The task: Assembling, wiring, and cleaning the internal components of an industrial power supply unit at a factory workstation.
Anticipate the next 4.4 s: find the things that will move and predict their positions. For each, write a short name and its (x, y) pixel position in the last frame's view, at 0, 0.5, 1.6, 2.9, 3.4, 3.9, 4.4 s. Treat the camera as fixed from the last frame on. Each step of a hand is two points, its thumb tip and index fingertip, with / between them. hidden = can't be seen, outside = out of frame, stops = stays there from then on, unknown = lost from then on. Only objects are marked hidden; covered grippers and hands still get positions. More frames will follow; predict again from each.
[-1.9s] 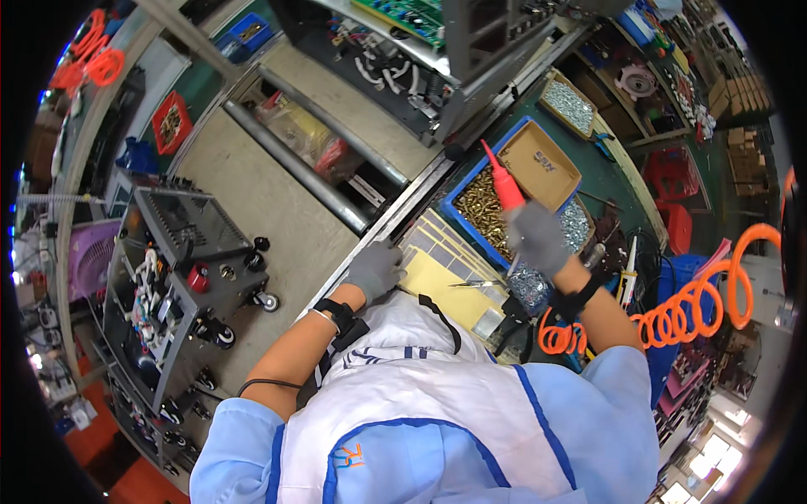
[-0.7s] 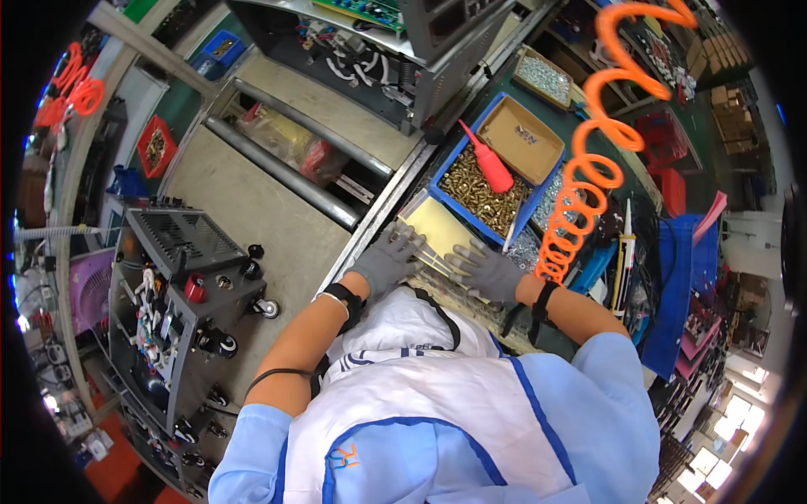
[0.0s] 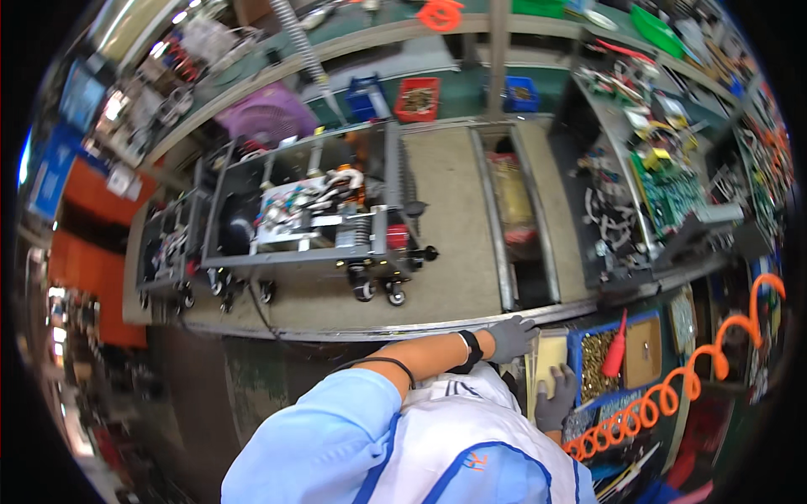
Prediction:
MIG400 welder unit with green circuit board: (643, 183) (643, 183) (626, 127) (644, 152) (635, 147) (625, 140) (624, 134)
left hand: (513, 359)/(524, 347) (383, 245)/(373, 228) (674, 202)/(671, 177) (629, 143)/(620, 145) (592, 94)/(587, 105) (567, 63)/(565, 84) (567, 56)/(563, 72)
right hand: (539, 386)/(549, 370) (663, 319)/(668, 312) (677, 191)/(671, 183) (695, 250)/(686, 232) (688, 249)/(668, 226) (679, 238)/(650, 211) (678, 227)/(651, 205)

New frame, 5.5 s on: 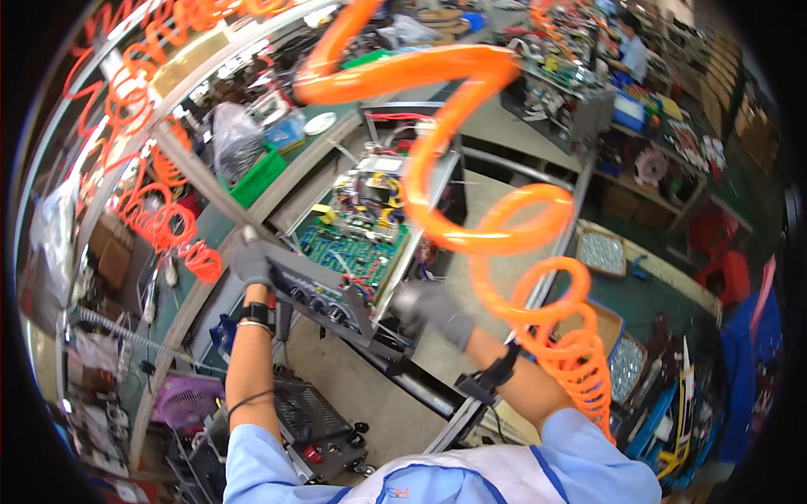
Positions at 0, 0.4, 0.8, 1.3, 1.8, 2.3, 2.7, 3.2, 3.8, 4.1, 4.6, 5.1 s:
MIG400 welder unit with green circuit board: (363, 233) (387, 216) (391, 222) (394, 229) (374, 263) (389, 255) (388, 265) (376, 248) stops
black-handled cutting pliers: hidden hidden hidden hidden hidden hidden hidden (482, 391) (457, 313) (448, 314) stops
left hand: (246, 233)/(246, 233) (396, 288)/(354, 267) (360, 285)/(325, 268) (329, 287)/(306, 271) (300, 291)/(285, 271) (292, 278)/(273, 262) (313, 302)/(299, 285) (380, 371)/(374, 356) (435, 315)/(440, 319) (431, 318)/(435, 319) (434, 319)/(441, 323) (430, 325)/(435, 325)
right hand: (401, 294)/(398, 290) (448, 190)/(444, 195) (453, 204)/(452, 206) (452, 218)/(452, 222) (470, 413)/(465, 404) (571, 463)/(596, 455) (595, 472)/(599, 468) (496, 401)/(477, 387) (468, 325)/(459, 295) (460, 322)/(446, 293) (460, 314)/(446, 297) (460, 322)/(450, 301)

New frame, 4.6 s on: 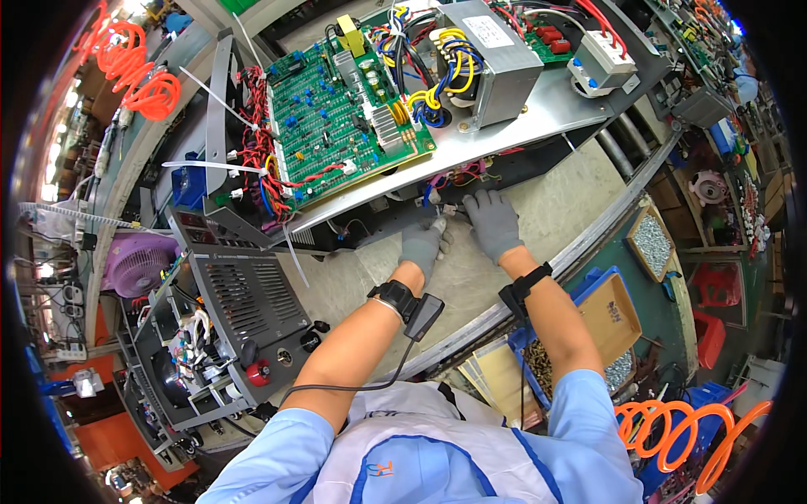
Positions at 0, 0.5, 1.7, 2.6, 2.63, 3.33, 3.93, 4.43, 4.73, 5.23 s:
black-handled cutting pliers: (459, 214) (456, 218) (563, 180) (507, 227) (498, 231) (333, 220) (326, 223) (335, 197) (324, 185) (328, 141)
bunch of white cable tie offcuts: hidden hidden (561, 183) (492, 216) (476, 226) (293, 234) (284, 232) (248, 135) (301, 111) (228, 67)
left hand: (442, 219)/(448, 225) (435, 224)/(439, 225) (551, 155)/(570, 161) (508, 231)/(509, 233) (493, 248)/(495, 247) (308, 233)/(316, 235) (298, 240)/(302, 240) (248, 168)/(248, 136) (297, 121)/(279, 127) (225, 63)/(234, 52)
right hand: (474, 223)/(466, 196) (470, 232)/(469, 202) (547, 178)/(553, 168) (488, 229)/(496, 209) (476, 241)/(485, 216) (370, 235)/(359, 203) (358, 240)/(353, 209) (354, 232)/(358, 163) (337, 225)/(347, 164) (357, 175)/(344, 109)

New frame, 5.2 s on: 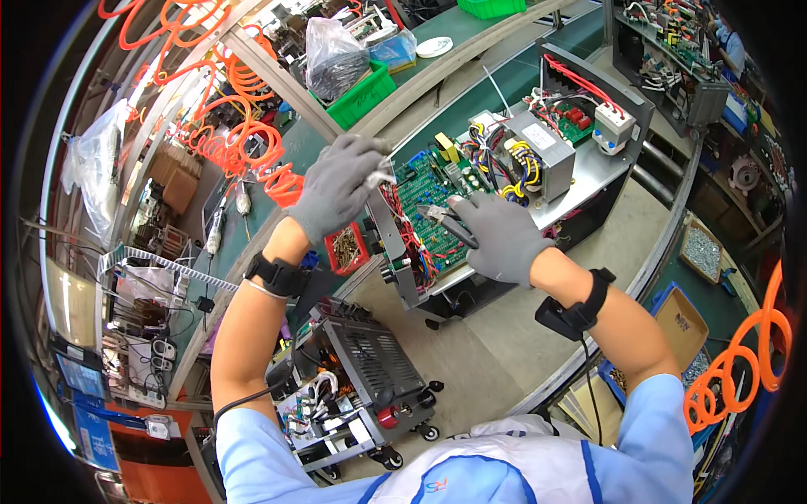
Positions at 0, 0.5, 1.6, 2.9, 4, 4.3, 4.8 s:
black-handled cutting pliers: (453, 226) (426, 223) (424, 171) (562, 102) (527, 97) (506, 123) (505, 123)
bunch of white cable tie offcuts: (381, 175) (393, 169) (403, 129) (526, 91) (506, 90) (488, 91) (509, 139)
left hand: (379, 172)/(382, 165) (389, 181)/(387, 174) (406, 133)/(411, 138) (506, 98)/(506, 97) (497, 95)/(490, 106) (492, 114)/(474, 119) (495, 148)/(497, 145)
right hand: (475, 247)/(459, 203) (451, 236)/(440, 209) (441, 186)/(438, 176) (582, 119)/(579, 108) (555, 112)/(543, 101) (540, 133)/(509, 116) (533, 140)/(509, 127)

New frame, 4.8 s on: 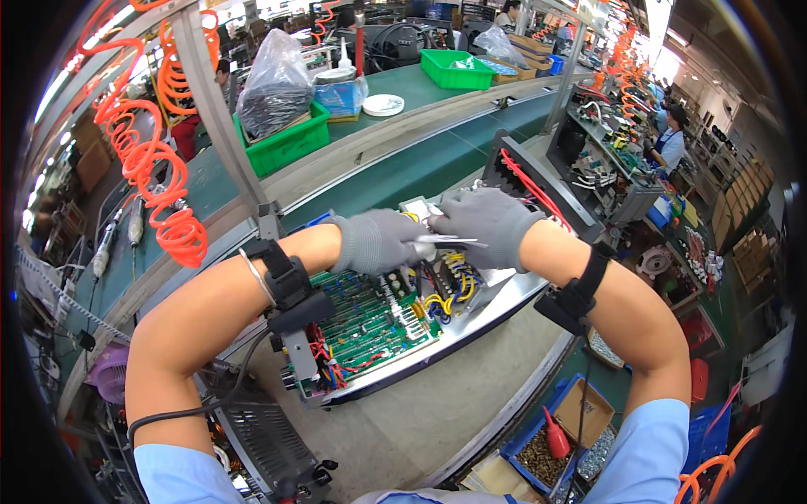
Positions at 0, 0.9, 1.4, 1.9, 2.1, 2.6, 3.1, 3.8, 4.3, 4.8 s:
black-handled cutting pliers: (441, 219) (522, 153) (508, 145) (522, 164) (566, 239) hidden hidden hidden hidden hidden
bunch of white cable tie offcuts: (444, 241) (483, 158) (464, 146) (440, 117) (430, 87) outside hidden outside hidden hidden
left hand: (428, 250)/(427, 243) (471, 181)/(468, 189) (462, 172)/(465, 182) (453, 122)/(453, 128) (440, 77)/(447, 86) unknown
right hand: (467, 243)/(444, 224) (550, 179)/(541, 157) (510, 190)/(502, 169) (529, 190)/(538, 154) (537, 270)/(547, 246) outside (523, 480)/(525, 470) outside/(426, 500) outside outside/(472, 496)

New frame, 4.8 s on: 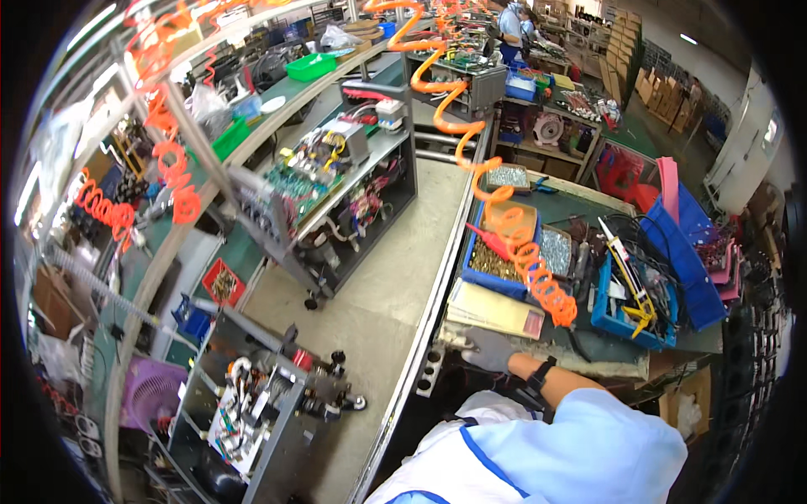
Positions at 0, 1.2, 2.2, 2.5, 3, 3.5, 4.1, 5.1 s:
red squeeze bottle: (493, 243) (458, 246) (360, 190) (344, 198) (344, 199) (369, 185) (381, 171) (375, 171)
left hand: (333, 488)/(332, 483) (267, 212)/(265, 202) (289, 212)/(288, 211) stops
right hand: (468, 355)/(465, 334) (481, 245)/(468, 248) (365, 216)/(375, 195) (355, 226)/(360, 205) (357, 223)/(359, 205) (384, 184)/(379, 191) (391, 172)/(394, 174) (385, 171)/(383, 174)

